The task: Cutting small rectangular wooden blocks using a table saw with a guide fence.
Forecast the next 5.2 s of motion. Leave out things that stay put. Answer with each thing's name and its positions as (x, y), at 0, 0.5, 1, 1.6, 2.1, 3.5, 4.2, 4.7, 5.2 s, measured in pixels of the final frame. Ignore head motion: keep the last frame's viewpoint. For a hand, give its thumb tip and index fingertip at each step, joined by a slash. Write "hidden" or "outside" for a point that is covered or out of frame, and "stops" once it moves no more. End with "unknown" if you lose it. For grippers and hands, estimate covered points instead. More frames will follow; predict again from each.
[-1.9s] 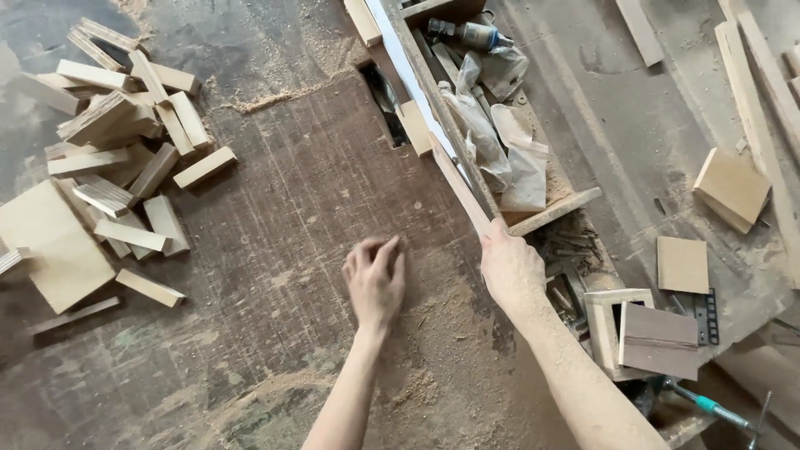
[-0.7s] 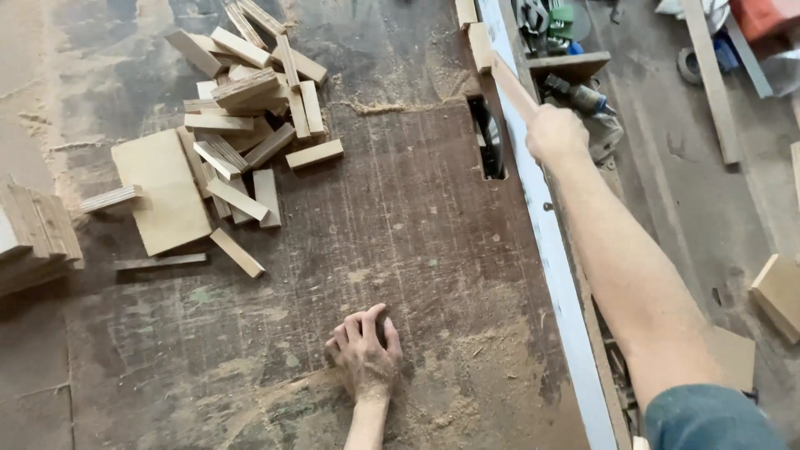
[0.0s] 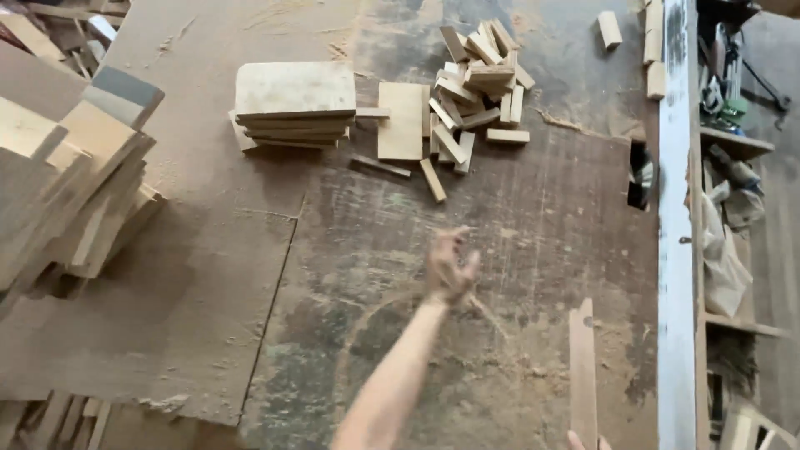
long wooden push stick: hidden hidden (579, 437) outside (682, 339) (682, 197) (684, 319) (680, 263) (676, 213)
flat pale plywood board: (402, 120) (402, 120) (430, 147) (638, 263) (625, 257) (613, 165) (636, 237) (628, 198) (621, 164)
small rectangular wooden block: hidden hidden hidden hidden hidden (699, 140) (687, 124) stops
left hand: (475, 251)/(467, 228) (413, 154)/(366, 128) (420, 178)/(407, 167) (616, 298)/(632, 265) (596, 278)/(604, 262) (594, 185)/(597, 171) (616, 253)/(622, 243) (607, 219)/(614, 206) (607, 184)/(614, 170)

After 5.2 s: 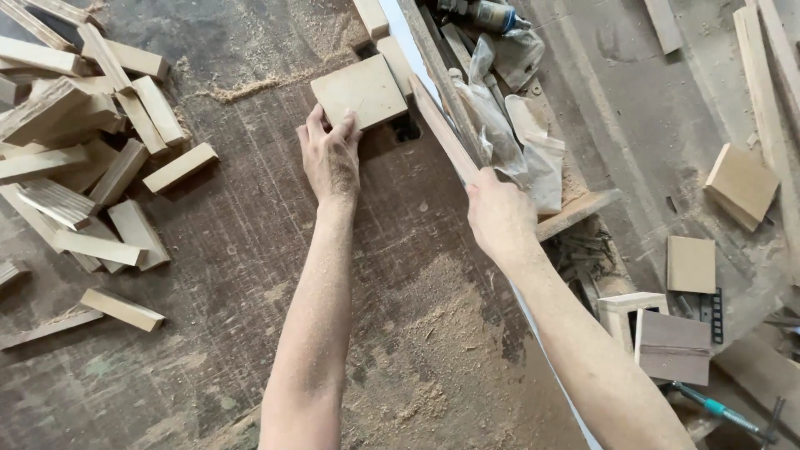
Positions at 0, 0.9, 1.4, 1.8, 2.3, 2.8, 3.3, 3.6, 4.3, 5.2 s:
long wooden push stick: (444, 131) (513, 266) (477, 192) (457, 149) (425, 70) (514, 273) (478, 199) (462, 164) (426, 29) (479, 205)
flat pale plywood board: (359, 95) (435, 203) (399, 135) (376, 96) (412, 209) (446, 202) (411, 134) (390, 104) (406, 210) (421, 137)
small rectangular wooden block: (395, 65) (373, 18) (373, 18) (373, 18) (373, 18) hidden hidden hidden hidden hidden
small rectangular wooden block: hidden hidden hidden (406, 81) (373, 5) (374, 18) (374, 18) (374, 18) hidden hidden
left hand: (358, 135)/(351, 115) (429, 238)/(410, 218) (396, 172)/(394, 161) (377, 131)/(375, 119) (406, 243)/(408, 238) (443, 239)/(441, 235) (409, 168)/(408, 167) (397, 136)/(393, 132) (408, 248)/(405, 240) (428, 170)/(425, 167)
right hand: (471, 189)/(483, 192) (542, 329)/(556, 326) (506, 256)/(519, 259) (484, 209)/(499, 213) (455, 119)/(464, 122) (546, 336)/(560, 344) (505, 261)/(518, 258) (486, 224)/(500, 227) (469, 82)/(477, 93) (506, 268)/(521, 272)

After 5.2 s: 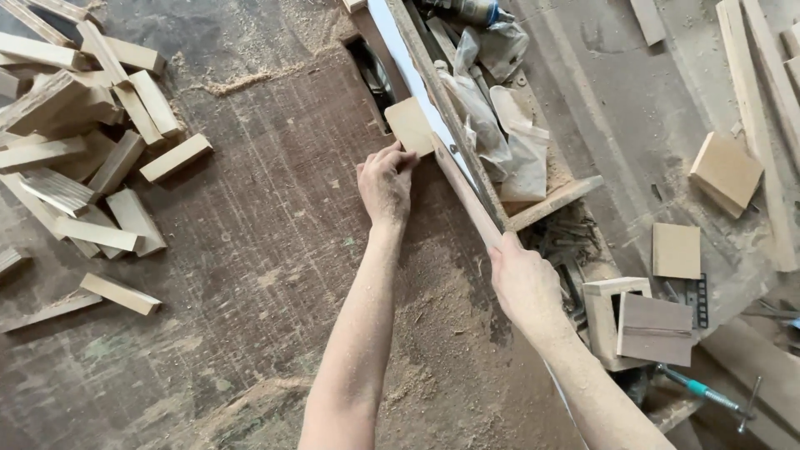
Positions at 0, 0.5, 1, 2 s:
long wooden push stick: (466, 191) (453, 171) (447, 151) outside
flat pale plywood board: (410, 126) (400, 111) (386, 97) (249, 295)
left hand: (417, 159)/(414, 156) (384, 122)/(378, 122) (381, 101)/(374, 108) (242, 294)/(247, 300)
right hand: (492, 252)/(507, 256) (477, 231)/(494, 240) (466, 214)/(481, 221) (428, 71)/(441, 92)

